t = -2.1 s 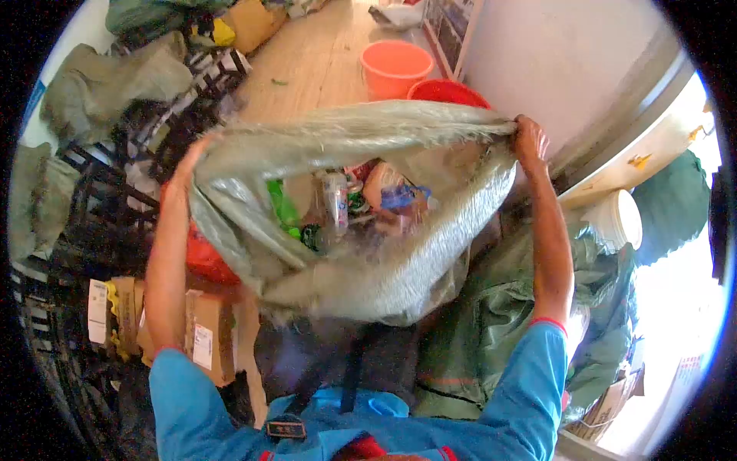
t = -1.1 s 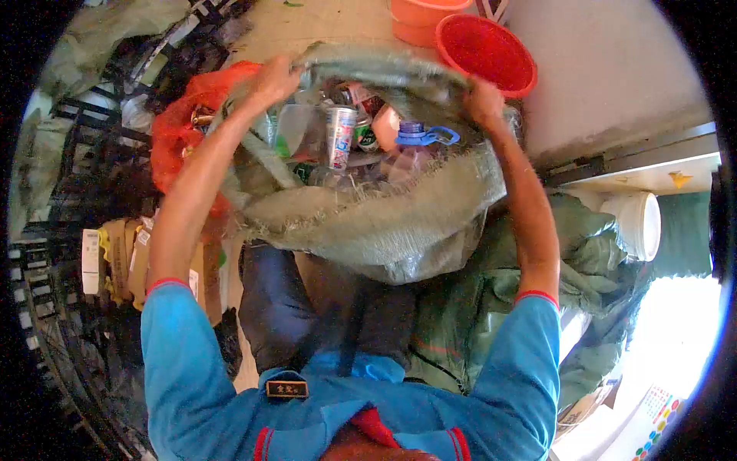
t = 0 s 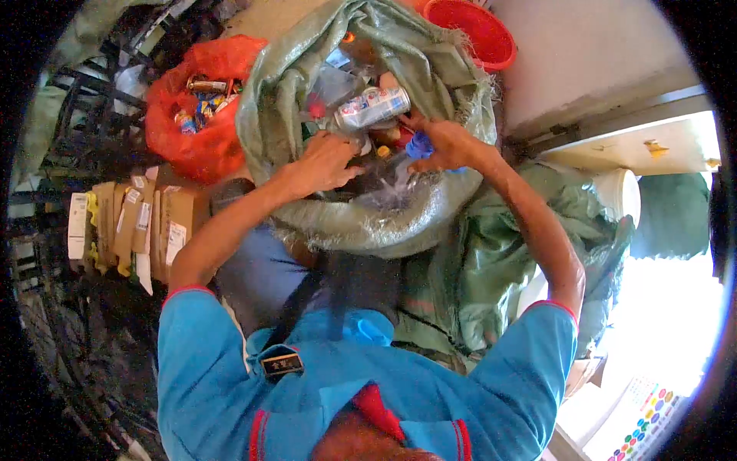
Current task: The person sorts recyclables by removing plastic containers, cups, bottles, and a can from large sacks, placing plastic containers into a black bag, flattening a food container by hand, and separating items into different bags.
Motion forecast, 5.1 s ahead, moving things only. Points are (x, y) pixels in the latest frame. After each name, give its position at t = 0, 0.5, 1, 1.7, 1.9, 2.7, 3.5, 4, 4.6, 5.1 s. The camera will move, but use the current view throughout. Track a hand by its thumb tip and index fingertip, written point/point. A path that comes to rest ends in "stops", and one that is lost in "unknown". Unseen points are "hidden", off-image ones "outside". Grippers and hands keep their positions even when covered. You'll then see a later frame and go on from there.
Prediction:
gray-green frayed woven sack: (368, 129) (354, 158) (394, 213) (477, 271) stops
green woven sack with orange stripes: (512, 259) (512, 259) (512, 259) (524, 284) (545, 284) (533, 255) (526, 246) (523, 243) (520, 240) (534, 270)
large clear jug with blue cap: (397, 175) (427, 139) (636, 275) (571, 343) (575, 319) hidden (552, 270) stops
left hand: (355, 175)/(352, 157) (310, 179)/(316, 152) (368, 214)/(375, 192) (536, 228)/(530, 233) (606, 218)/(602, 231) (575, 130)/(577, 133) outside (464, 129)/(463, 81) outside/(420, 16) (468, 27)/(481, 48)
right hand: (416, 168)/(416, 134) (494, 143)/(522, 122) (650, 343)/(648, 330) (534, 360)/(543, 379) (533, 342)/(565, 360) (564, 298)/(580, 313) (589, 359)/(597, 361) (573, 386)/(578, 389) (658, 382)/(644, 379) (653, 384)/(645, 378)

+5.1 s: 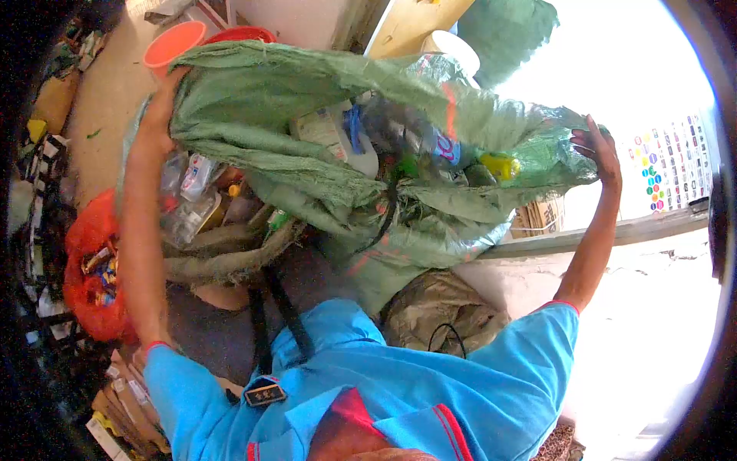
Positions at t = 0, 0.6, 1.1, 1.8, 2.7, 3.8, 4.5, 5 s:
green woven sack with orange stripes: (391, 156) (396, 145) (387, 145) (385, 155) (416, 171) (334, 177) stops
tall silver drink can: (198, 176) (198, 176) (198, 176) (198, 176) (198, 176) (198, 176) (213, 169) (199, 163)
left hand: (187, 67)/(208, 69) (311, 56)/(282, 33) (355, 92)/(348, 81) (403, 239)/(394, 226) (428, 292)/(439, 279) (195, 201)/(183, 189) (170, 251)/(146, 237) (152, 256)/(136, 248)
right hand: (588, 121)/(580, 128) (493, 85)/(491, 86) (459, 103)/(460, 106) (482, 92)/(498, 85) (457, 219)/(458, 210) (484, 165)/(474, 179) (210, 178)/(205, 170) (183, 176)/(188, 172)

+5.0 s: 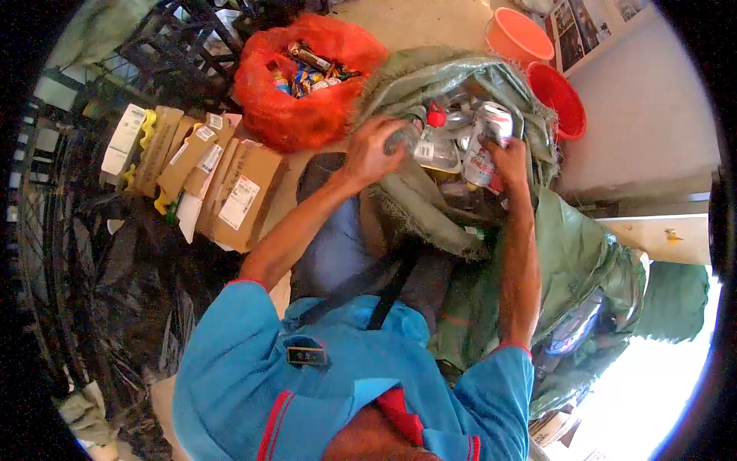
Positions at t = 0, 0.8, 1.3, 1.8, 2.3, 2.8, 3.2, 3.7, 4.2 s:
tall silver drink can: (487, 142) (328, 46) (330, 83) stops
gold and white foil food tray: hidden hidden (438, 161) (438, 160) (437, 153) (454, 168) (455, 179) (451, 182) (453, 171)
clear plastic container lid: hidden hidden hidden hidden hidden (511, 192) (497, 213) (495, 215) (474, 218)
pair of small clear bottles with white labels: (435, 151) (435, 151) (435, 151) (435, 151) (435, 151) (435, 151) (457, 175) (455, 184) (457, 175)
clear bottle with dark green label: (403, 136) (405, 133) (407, 131) (407, 127) (407, 125) (410, 112) (394, 130) stops
left hand: (404, 144)/(403, 122) (283, 136)/(280, 130) (319, 100)/(317, 88) (446, 127)/(446, 116) (404, 139)/(409, 113) (401, 130)/(407, 98) (414, 177)/(459, 154) (422, 194)/(462, 161) (438, 190)/(459, 148)
right hand: (484, 140)/(487, 142) (320, 37)/(332, 49) (476, 120)/(477, 130) (461, 150)/(473, 148) (450, 149)/(451, 156) (494, 198)/(489, 200) (485, 221)/(481, 221) (480, 224)/(477, 225) (473, 227)/(471, 228)

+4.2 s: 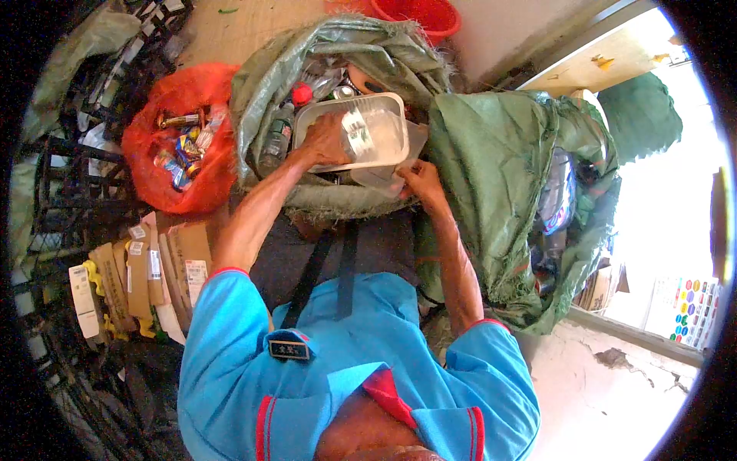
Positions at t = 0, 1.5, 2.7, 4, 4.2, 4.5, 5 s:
gold and white foil food tray: (351, 133) (357, 149) (357, 149) (378, 143) (377, 139) (374, 130) (354, 176)
clear plastic container lid: (394, 161) (126, 454) hidden hidden hidden hidden hidden
pair of small clear bottles with white labels: (356, 134) (278, 210) (562, 225) (554, 238) stops
left hand: (348, 158)/(343, 109) (259, 185)/(272, 174) (552, 248)/(551, 219) (365, 188)/(373, 182) (364, 190)/(374, 183) (328, 175)/(292, 152) (320, 206)/(330, 189)
right hand: (398, 170)/(399, 170) (99, 385)/(105, 363) (559, 239)/(563, 239) (427, 181)/(437, 170) (426, 169)/(423, 170) (425, 172)/(413, 171) (457, 180)/(436, 175)

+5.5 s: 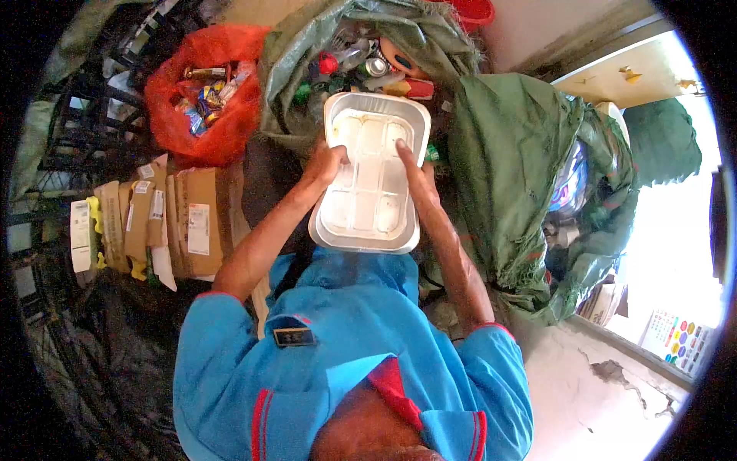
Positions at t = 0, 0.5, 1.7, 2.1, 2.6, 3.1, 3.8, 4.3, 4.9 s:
gold and white foil food tray: (370, 173) (396, 166) (383, 172) (383, 174) (384, 189) (385, 191) (379, 169) (371, 183) (370, 193)
left hand: (345, 157)/(349, 140) (366, 145)/(378, 135) (377, 182)/(383, 176) (364, 170)/(373, 148) (368, 173)/(381, 114) (376, 169)/(374, 120) (373, 172)/(376, 159) (361, 181)/(364, 176) (372, 178)/(377, 166)
right hand: (400, 145)/(406, 152) (413, 138)/(416, 153) (412, 169)/(403, 184) (401, 184)/(398, 185) (415, 182)/(404, 158) (406, 164)/(405, 157) (415, 137)/(410, 139) (408, 169)/(402, 114) (438, 153)/(415, 149)

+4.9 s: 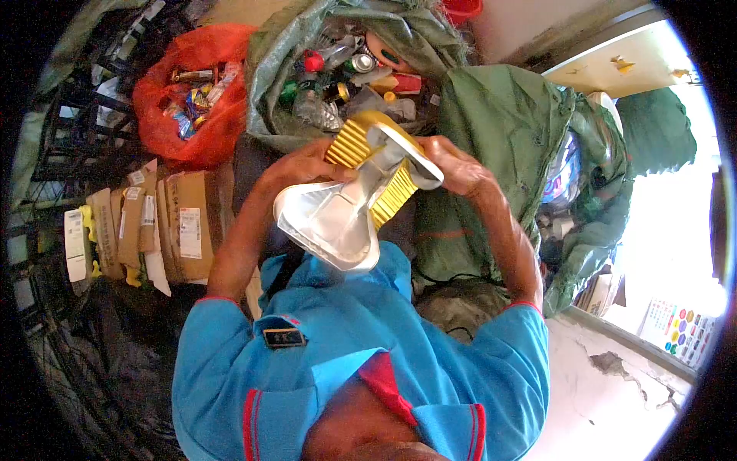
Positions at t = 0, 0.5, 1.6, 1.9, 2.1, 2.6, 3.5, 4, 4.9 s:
gold and white foil food tray: (359, 190) (352, 189) (369, 151) (365, 161) (360, 163) (357, 169) (337, 161) (332, 184) (163, 80)
left hand: (359, 176)/(365, 164) (352, 174)/(359, 164) (360, 207)/(324, 117) (372, 191)/(334, 133) (363, 175)/(333, 140) (359, 174)/(343, 150) (323, 155)/(325, 107) (324, 170)/(321, 155) (146, 89)/(148, 99)
right hand: (426, 148)/(403, 144) (368, 181)/(374, 161) (389, 139)/(396, 139) (374, 150)/(385, 142) (371, 144)/(379, 140) (361, 193)/(365, 159) (347, 157)/(350, 144) (341, 177)/(344, 161) (322, 54)/(327, 53)

